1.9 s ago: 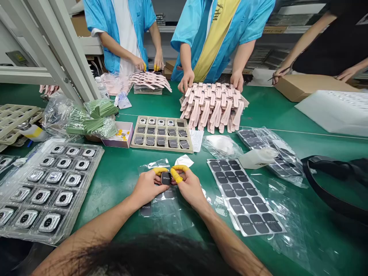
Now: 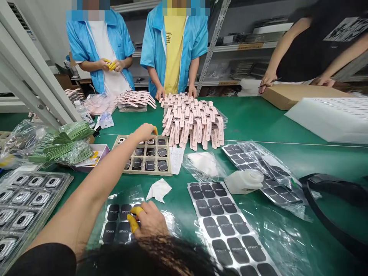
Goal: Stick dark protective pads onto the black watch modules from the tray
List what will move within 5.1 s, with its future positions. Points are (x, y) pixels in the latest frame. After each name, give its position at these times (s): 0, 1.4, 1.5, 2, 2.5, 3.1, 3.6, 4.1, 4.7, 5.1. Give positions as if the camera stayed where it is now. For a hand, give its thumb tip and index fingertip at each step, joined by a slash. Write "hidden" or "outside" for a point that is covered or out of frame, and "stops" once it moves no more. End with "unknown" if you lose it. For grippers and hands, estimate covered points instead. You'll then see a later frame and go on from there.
black watch module: (151, 140) (99, 241) (100, 246) (113, 220) (118, 214) (113, 201) (109, 204) (120, 208) (122, 217) (122, 217)
small white wiping cloth: (159, 189) (159, 189) (159, 189) (159, 189) (129, 207) (182, 192) stops
dark protective pad: hidden hidden hidden hidden hidden hidden (104, 244) outside (119, 218) (123, 216)
left hand: (156, 143)/(156, 138) (116, 237)/(130, 216) (118, 249)/(133, 225) (131, 229)/(134, 203) (132, 226)/(137, 205) (130, 208)/(126, 190) (128, 214)/(127, 194) (132, 220)/(134, 197) (132, 225)/(139, 202) (132, 225)/(138, 203)
right hand: (130, 218)/(131, 219) (149, 231)/(145, 225) (137, 237)/(127, 234) (164, 203)/(165, 197) (135, 207)/(132, 208) (120, 257)/(109, 241) (121, 235)/(117, 232) (115, 264)/(110, 269) (124, 214)/(138, 209) (124, 215)/(137, 209)

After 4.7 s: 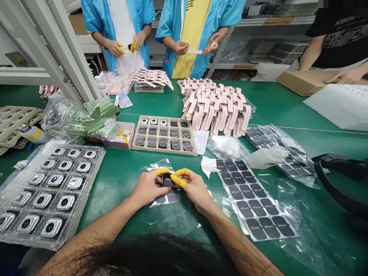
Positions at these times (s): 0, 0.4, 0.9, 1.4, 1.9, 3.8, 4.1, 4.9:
black watch module: (168, 180) (167, 181) (167, 180) (168, 180) (168, 181) (173, 123) stops
black watch module: (163, 123) (163, 123) (163, 123) (163, 123) (163, 123) (166, 120) (162, 167) (167, 191)
dark protective pad: (168, 180) (167, 181) (167, 180) (168, 179) (168, 181) (173, 123) stops
left hand: (168, 189)/(171, 173) (168, 189)/(170, 173) (169, 190)/(171, 173) (167, 191)/(170, 176) (170, 192)/(170, 176) (167, 120)/(167, 122) (164, 161)/(162, 159) (174, 196)/(175, 189)
right hand: (168, 179)/(174, 177) (167, 180)/(172, 177) (167, 178)/(172, 177) (165, 181)/(171, 169) (167, 177)/(171, 168) (168, 178)/(162, 173) (185, 184)/(195, 171) (171, 193)/(172, 192)

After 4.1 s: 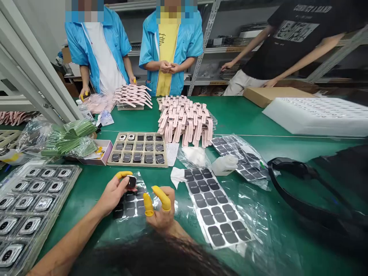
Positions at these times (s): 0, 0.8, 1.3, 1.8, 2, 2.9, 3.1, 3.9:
black watch module: (131, 182) (128, 206) (128, 191) (135, 196) (133, 197) (127, 184) (124, 181) (125, 186)
small white wiping cloth: (178, 176) (178, 176) (175, 175) (138, 196) (142, 193) (159, 176) stops
left hand: (130, 175)/(132, 174) (130, 209)/(141, 202) (133, 190)/(132, 184) (141, 205)/(142, 188) (139, 207)/(142, 189) (135, 191)/(132, 178) (132, 188)/(130, 176) (135, 193)/(131, 183)
right hand: (146, 196)/(148, 183) (132, 207)/(135, 205) (169, 184)/(169, 180) (140, 191)/(137, 191) (138, 194)/(135, 194) (145, 203)/(143, 191) (144, 201)/(143, 189) (151, 197)/(138, 201)

